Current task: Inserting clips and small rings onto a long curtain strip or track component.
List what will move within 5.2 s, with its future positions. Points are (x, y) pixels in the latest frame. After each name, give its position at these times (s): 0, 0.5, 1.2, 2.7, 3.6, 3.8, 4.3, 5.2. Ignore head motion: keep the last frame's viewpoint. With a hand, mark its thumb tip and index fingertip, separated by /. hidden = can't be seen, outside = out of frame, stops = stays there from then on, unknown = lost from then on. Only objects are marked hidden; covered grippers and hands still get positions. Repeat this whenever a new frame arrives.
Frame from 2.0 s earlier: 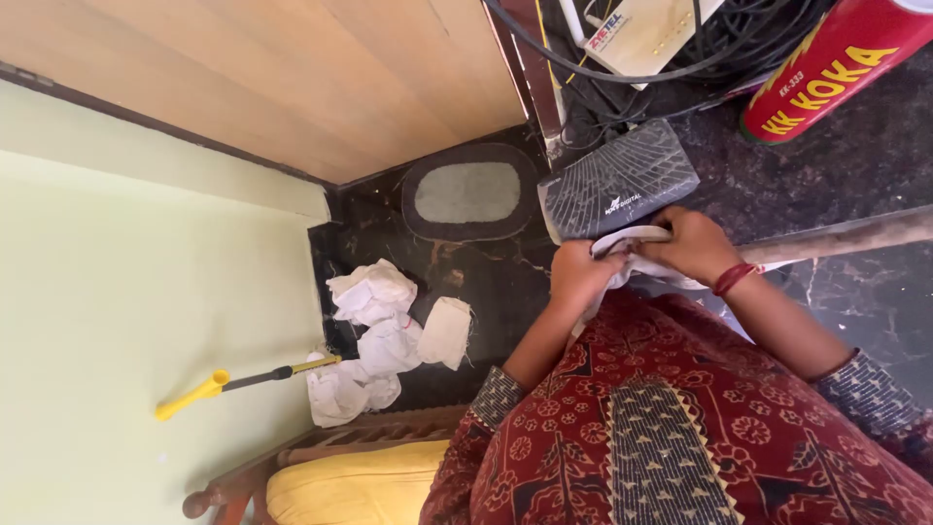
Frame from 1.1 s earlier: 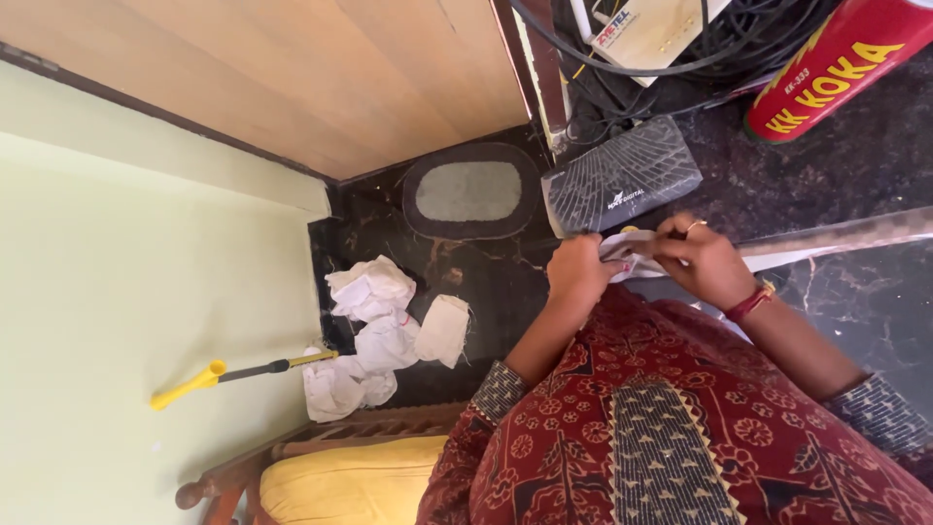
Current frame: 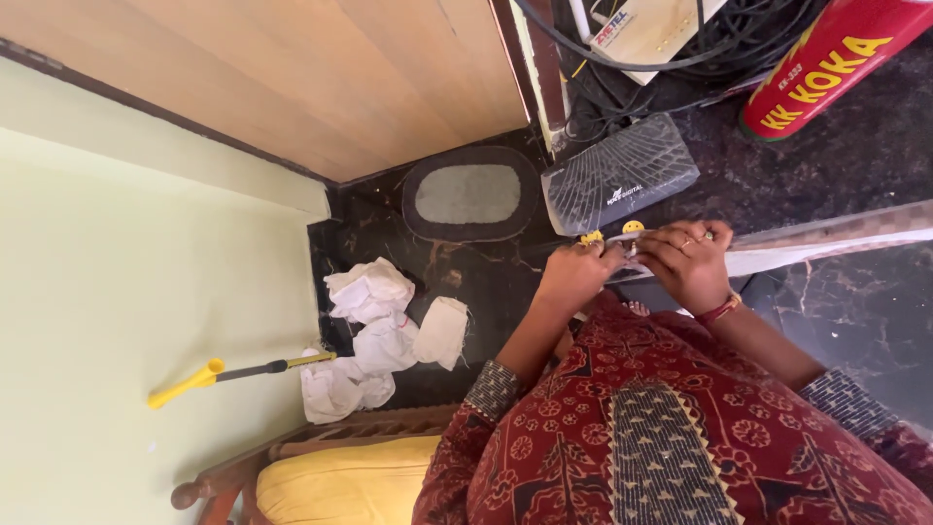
long white and brown curtain: (773, 249) (771, 255) (809, 240) (862, 236) (932, 216) outside (923, 220) (913, 213)
left hand: (614, 260)/(610, 253) (608, 266)/(623, 251) (621, 269)/(625, 246) (630, 256)/(624, 226) (587, 250)/(578, 219) (587, 249)/(576, 217) (587, 250)/(576, 221) (582, 253)/(568, 222)
right hand: (639, 259)/(640, 246) (635, 264)/(632, 239) (637, 255)/(636, 229) (740, 265)/(752, 250) outside outside outside outside

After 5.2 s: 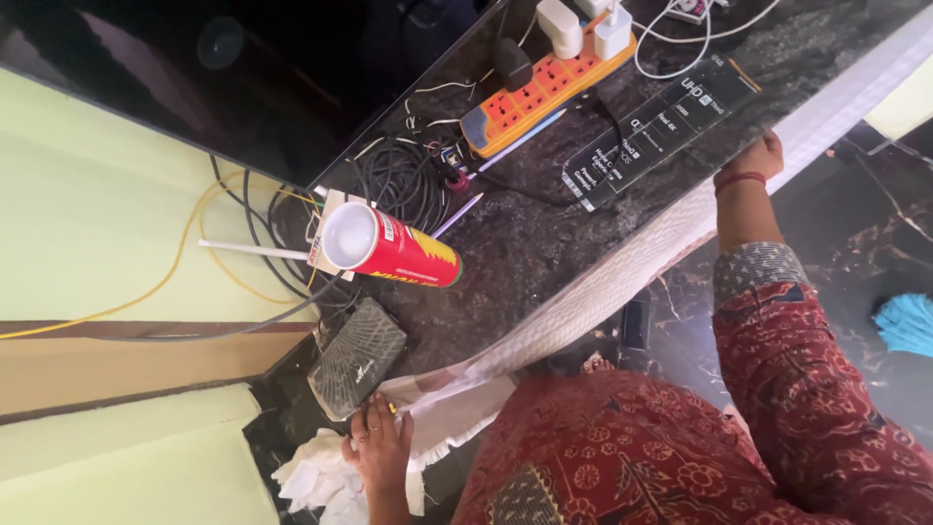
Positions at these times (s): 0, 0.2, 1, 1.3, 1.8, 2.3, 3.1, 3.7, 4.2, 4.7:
long white and brown curtain: (627, 270) (630, 274) (633, 267) (636, 267) (631, 274) (628, 269) (622, 278) (602, 281) (540, 317) (558, 314)
left hand: (404, 410)/(376, 394) (404, 411)/(375, 395) (395, 411)/(368, 396) (395, 413)/(367, 398) (390, 418)/(364, 402) (393, 416)/(365, 400) (389, 415)/(364, 399) (393, 404)/(372, 394) (400, 387)/(387, 372) (402, 395)/(377, 380)
right hand: (753, 120)/(761, 120) (760, 130)/(767, 128) (755, 143)/(773, 143) (755, 145)/(775, 144) (785, 155)/(791, 153) (748, 152)/(750, 157) (770, 161)/(774, 163) (763, 207)/(794, 182) unknown

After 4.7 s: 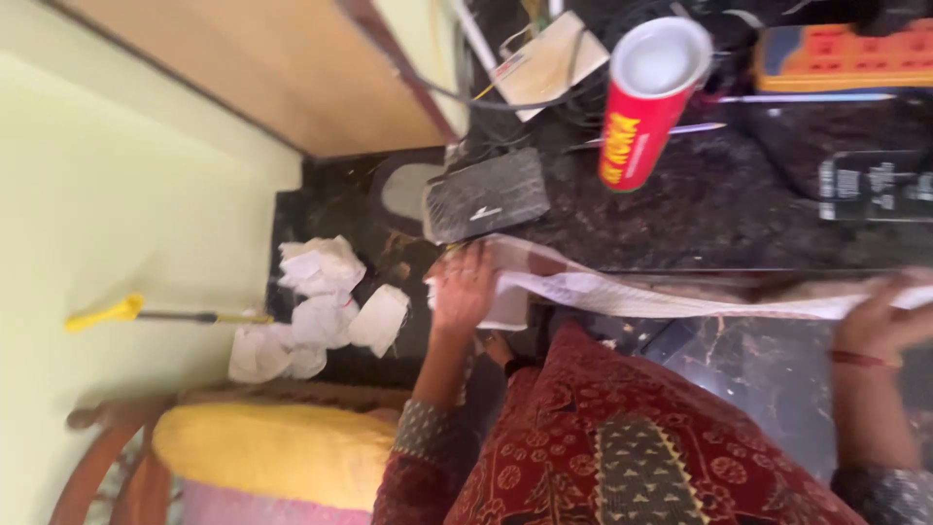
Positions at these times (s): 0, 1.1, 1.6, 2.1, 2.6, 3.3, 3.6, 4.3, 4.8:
long white and brown curtain: (685, 299) (656, 298) (692, 276) (645, 278) (612, 289) (612, 296) (615, 303) (609, 304) (587, 309)
left hand: (495, 272)/(486, 244) (433, 238)/(424, 241) (426, 239)/(419, 242) (431, 243)/(426, 245) (433, 241)/(428, 239) (452, 236)/(450, 234) (455, 234)/(453, 228) (456, 239)/(459, 248) (443, 265)/(450, 268)
right hand: (889, 286)/(917, 280) (565, 285)/(573, 264) (588, 272)/(598, 260) (537, 273)/(543, 247) (499, 283)/(472, 273) (492, 280)/(473, 260) (484, 282)/(470, 255) (486, 288)/(469, 260) (501, 298)/(459, 301)

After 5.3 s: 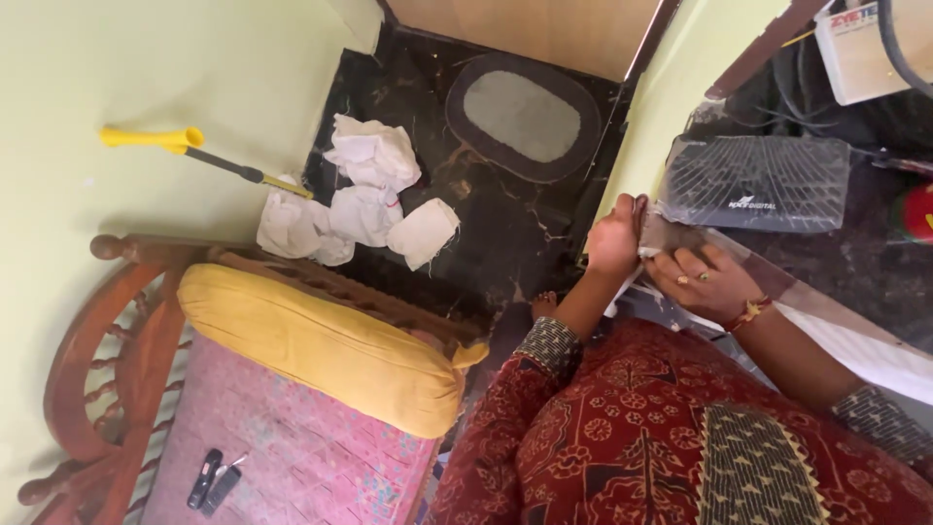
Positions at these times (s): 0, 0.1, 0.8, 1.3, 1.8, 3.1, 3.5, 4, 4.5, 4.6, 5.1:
long white and brown curtain: (809, 319) (809, 323) (824, 336) (833, 335) (838, 326) (792, 309) (787, 306) (793, 306) (784, 292) (783, 291) (790, 306)
left hand: (645, 202)/(628, 210) (648, 199)/(630, 205) (666, 192)/(655, 200) (665, 190)/(648, 196) (646, 187)/(647, 192) (654, 259)/(658, 246) (654, 252)/(659, 238) (649, 253)/(652, 238) (657, 246)/(660, 238) (657, 245)/(660, 238) (658, 262)/(661, 245)
right hand: (668, 274)/(652, 259) (664, 275)/(652, 263) (680, 281)/(645, 268) (691, 286)/(663, 270) (691, 283)/(673, 273) (666, 249)/(663, 245) (678, 250)/(675, 241) (669, 264)/(680, 252) (680, 254)/(691, 249) (679, 255)/(690, 250) (680, 245)/(688, 242)

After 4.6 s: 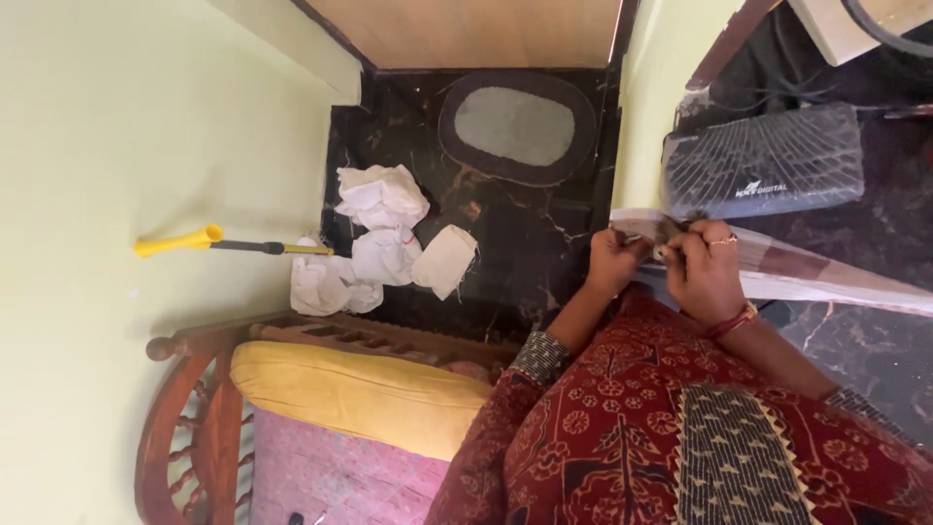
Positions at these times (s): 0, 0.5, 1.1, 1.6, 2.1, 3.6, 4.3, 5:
long white and brown curtain: (780, 270) (788, 285) (802, 286) (804, 289) (803, 297) (819, 298) (819, 297) (822, 288)
left hand: (648, 237)/(650, 230) (651, 255)/(652, 237) (644, 249)/(647, 240) (645, 242)/(647, 230) (653, 242)/(653, 230) (653, 222)/(649, 206) (651, 217)/(649, 203) (651, 203)/(645, 192)
right hand: (666, 248)/(676, 242) (666, 238)/(673, 235) (656, 242)/(666, 234) (659, 246)/(667, 238) (661, 241)/(671, 236) (656, 254)/(650, 228) (661, 249)/(654, 237) (667, 249)/(655, 238)

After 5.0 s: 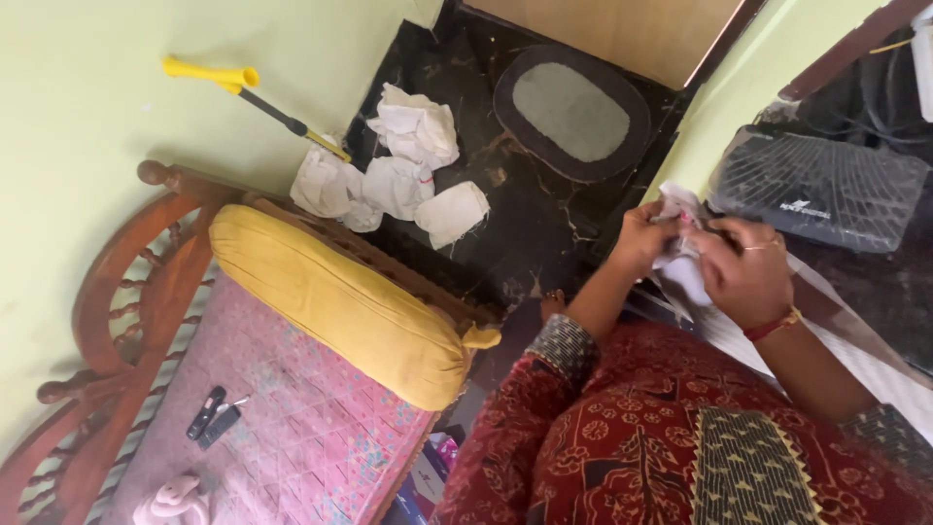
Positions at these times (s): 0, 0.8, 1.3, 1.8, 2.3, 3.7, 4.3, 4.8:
long white and brown curtain: (824, 332) (824, 344) (818, 344) (809, 322) (803, 318) (816, 329) (817, 325) (752, 322)
left hand: (682, 218)/(679, 206) (675, 238)/(677, 230) (664, 250)/(665, 240) (658, 249)/(661, 239) (657, 239)/(658, 227) (658, 231)/(659, 222) (656, 226)/(645, 202) (642, 225)/(650, 210)
right hand: (698, 250)/(691, 236) (685, 253)/(693, 246) (681, 257)/(689, 249) (678, 253)/(685, 245) (678, 255)/(685, 249) (674, 264)/(684, 248) (700, 270)/(708, 237) (744, 277)/(749, 244)

